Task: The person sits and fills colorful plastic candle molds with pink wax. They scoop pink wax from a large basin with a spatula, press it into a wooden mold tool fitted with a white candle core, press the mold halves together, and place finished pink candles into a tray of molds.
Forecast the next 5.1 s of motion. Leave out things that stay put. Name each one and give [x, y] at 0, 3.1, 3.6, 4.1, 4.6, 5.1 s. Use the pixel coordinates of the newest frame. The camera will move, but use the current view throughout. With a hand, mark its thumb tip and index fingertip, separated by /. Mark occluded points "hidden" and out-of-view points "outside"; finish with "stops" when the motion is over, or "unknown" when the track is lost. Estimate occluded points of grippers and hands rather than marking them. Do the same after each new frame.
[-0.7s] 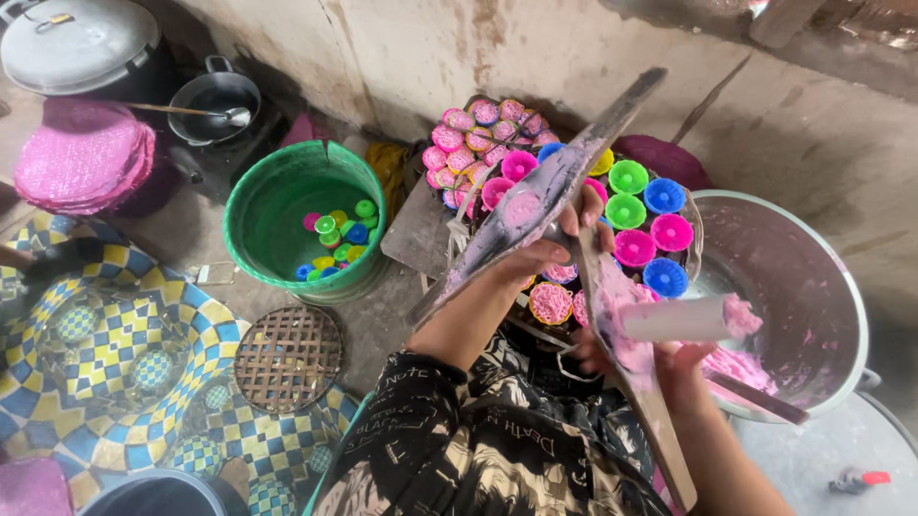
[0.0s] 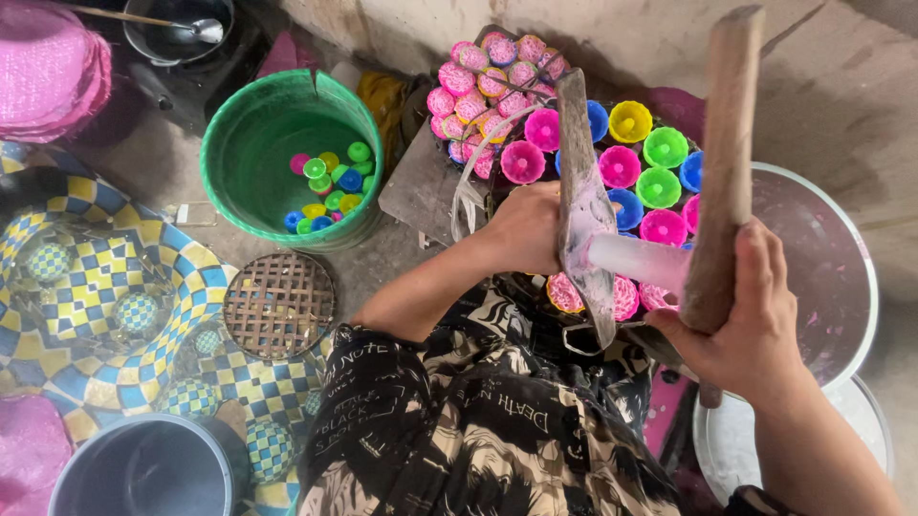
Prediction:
wooden press half with metal barrel: [581, 226] [636, 174] [575, 148] [557, 136] [540, 144] [541, 154]
wooden press half with white plunger: [713, 244] [696, 165] [618, 126] [591, 121] [572, 129] [572, 138]
right hand: [651, 313]/[754, 224] [756, 228]/[688, 237] [674, 169]/[640, 204] [646, 164]/[635, 197] [631, 180]/[625, 201] [629, 193]/[623, 216]

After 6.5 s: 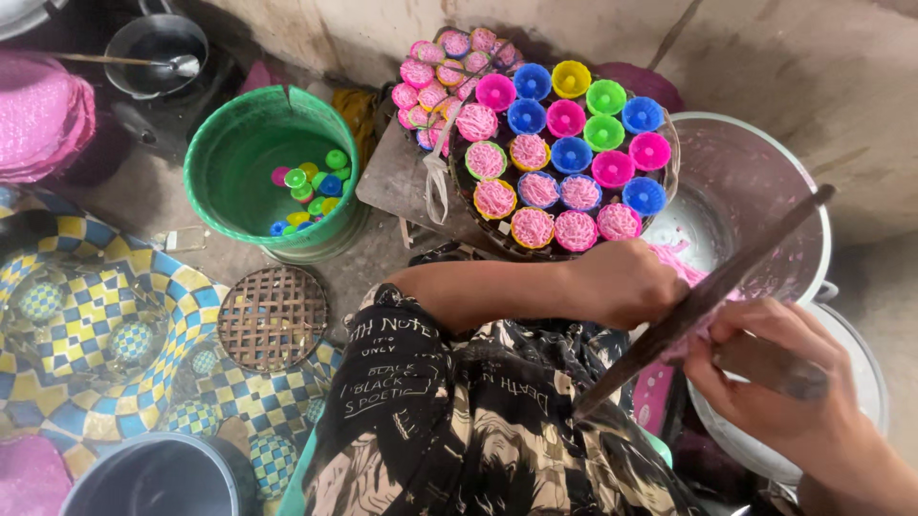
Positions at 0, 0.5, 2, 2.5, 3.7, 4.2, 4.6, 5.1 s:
wooden press half with metal barrel: [699, 304] [600, 246] [494, 150] [495, 162] [616, 254] [626, 255] [634, 267] [587, 216]
wooden press half with white plunger: [753, 358] [835, 360] [616, 187] [618, 195] [580, 271] [587, 279] [585, 294] [591, 280]
long wooden spatula: [717, 304] [717, 304] [681, 300] [680, 290] [778, 284] [796, 286] [786, 321] [772, 280]
left hand: [660, 317]/[662, 299] [593, 265]/[614, 216] [535, 191]/[526, 151] [538, 203]/[533, 160] [606, 247]/[615, 221] [621, 251]/[627, 228] [626, 261]/[630, 235] [593, 223]/[595, 188]
right hand: [690, 344]/[717, 338] [830, 349]/[867, 336] [646, 271]/[650, 270] [655, 284]/[664, 281] [733, 273]/[726, 249] [846, 317]/[873, 291] [752, 307]/[749, 281] [814, 306]/[856, 298]

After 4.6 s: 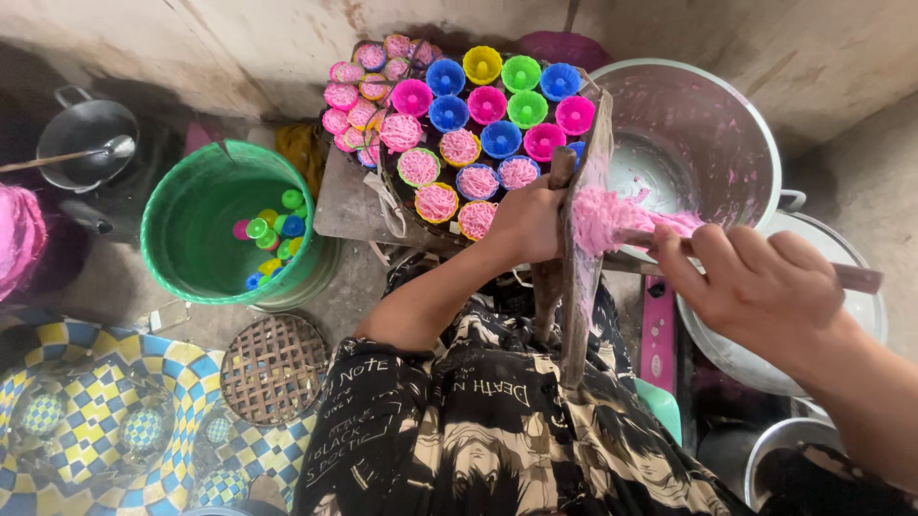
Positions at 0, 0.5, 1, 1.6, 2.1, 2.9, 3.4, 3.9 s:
wooden press half with metal barrel: [587, 234] [532, 195] [578, 230] [576, 217] [577, 217] [598, 210] [586, 199] [516, 165]
wooden press half with white plunger: [548, 272] [553, 256] [550, 267] [550, 253] [553, 258] [571, 251] [593, 265] [566, 240]
long wooden spatula: [724, 254] [712, 213] [723, 227] [733, 213] [732, 239] [678, 207] [678, 210] [702, 202]
left hand: [577, 229]/[575, 203] [538, 200]/[532, 166] [570, 229]/[570, 211] [565, 215]/[564, 191] [552, 209]/[547, 205] [560, 202]/[566, 180] [575, 203]/[569, 182] [545, 191]/[546, 154]
right hand: [692, 248]/[681, 224] [757, 228]/[791, 212] [692, 237]/[689, 220] [779, 243]/[773, 205] [704, 245]/[682, 222] [710, 244]/[732, 239] [689, 238]/[706, 227] [730, 235]/[734, 245]

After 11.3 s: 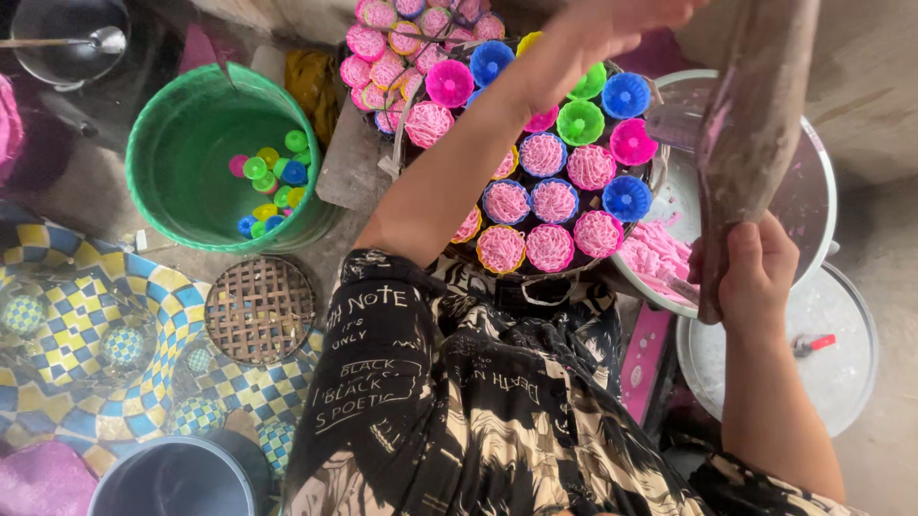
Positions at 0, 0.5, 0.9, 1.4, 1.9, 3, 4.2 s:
wooden press half with metal barrel: [713, 155] [700, 307] [702, 389] [533, 293] [353, 275] [413, 318] [546, 305]
wooden press half with white plunger: [753, 129] [731, 321] [774, 504] [812, 438] [560, 279] [548, 327] [576, 338]
long wooden spatula: hidden hidden [710, 320] [710, 320] [710, 320] [686, 290] [716, 323]
left hand: [650, 104]/[702, 40] [667, 318]/[663, 303] [640, 393]/[644, 379] [537, 302]/[550, 249] [424, 316]/[420, 276] [460, 359]/[474, 306] [549, 309]/[559, 272]
right hand: [739, 223]/[711, 225] [719, 301]/[780, 266] [689, 455]/[720, 453] [854, 471]/[892, 447] [667, 290]/[690, 257] [649, 267]/[655, 272] [774, 348]/[766, 310]

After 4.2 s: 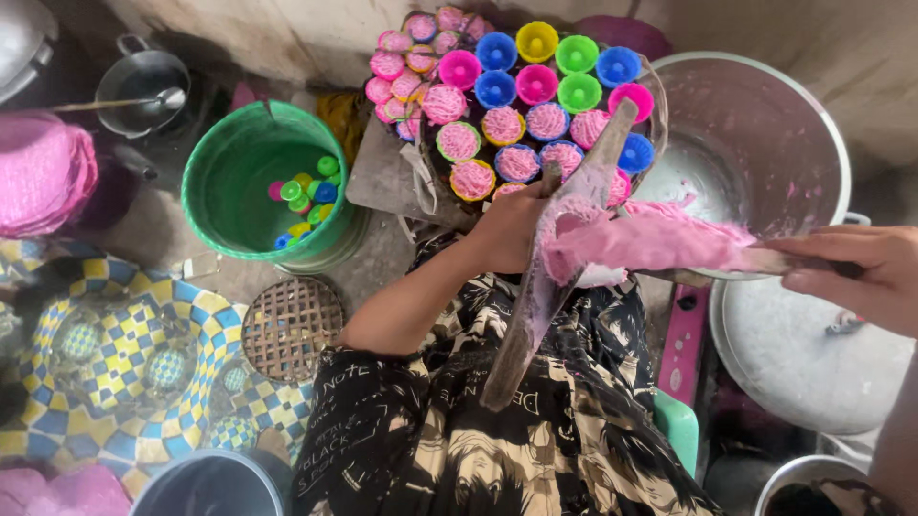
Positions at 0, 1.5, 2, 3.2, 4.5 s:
wooden press half with metal barrel: [559, 247] [526, 233] [308, 272] [460, 251] [497, 223]
wooden press half with white plunger: [591, 275] [493, 181] [410, 292] [492, 277] [532, 235]
long wooden spatula: [732, 258] [694, 268] [765, 323] [635, 266] [596, 195]
left hand: [562, 249]/[569, 214] [516, 230]/[506, 200] [384, 280]/[382, 241] [464, 255]/[459, 227] [494, 226]/[481, 197]
right hand: [792, 270]/[778, 235] [653, 257]/[630, 229] [762, 323]/[783, 330] [642, 280]/[652, 249] [616, 241]/[620, 216]

